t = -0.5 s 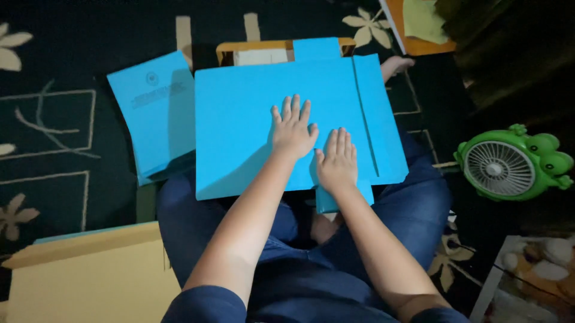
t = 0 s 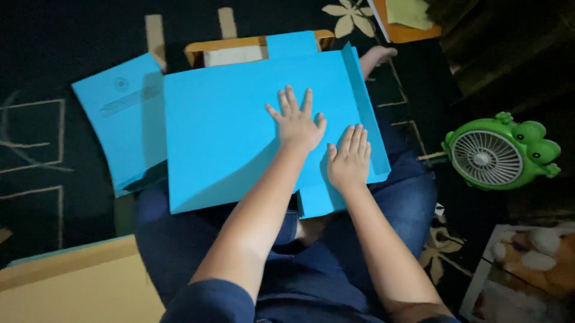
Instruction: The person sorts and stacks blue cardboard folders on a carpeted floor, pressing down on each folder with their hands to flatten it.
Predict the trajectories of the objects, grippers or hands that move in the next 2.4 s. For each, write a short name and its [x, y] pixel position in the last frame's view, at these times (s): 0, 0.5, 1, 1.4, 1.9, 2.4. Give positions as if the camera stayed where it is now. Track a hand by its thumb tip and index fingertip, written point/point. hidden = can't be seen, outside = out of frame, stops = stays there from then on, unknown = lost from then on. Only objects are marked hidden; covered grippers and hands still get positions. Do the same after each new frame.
right hand: [332, 144]/[352, 128] [345, 138]/[356, 120] [335, 89]/[345, 68] [341, 126]/[347, 101] [338, 94]/[342, 77] [336, 95]/[342, 76]

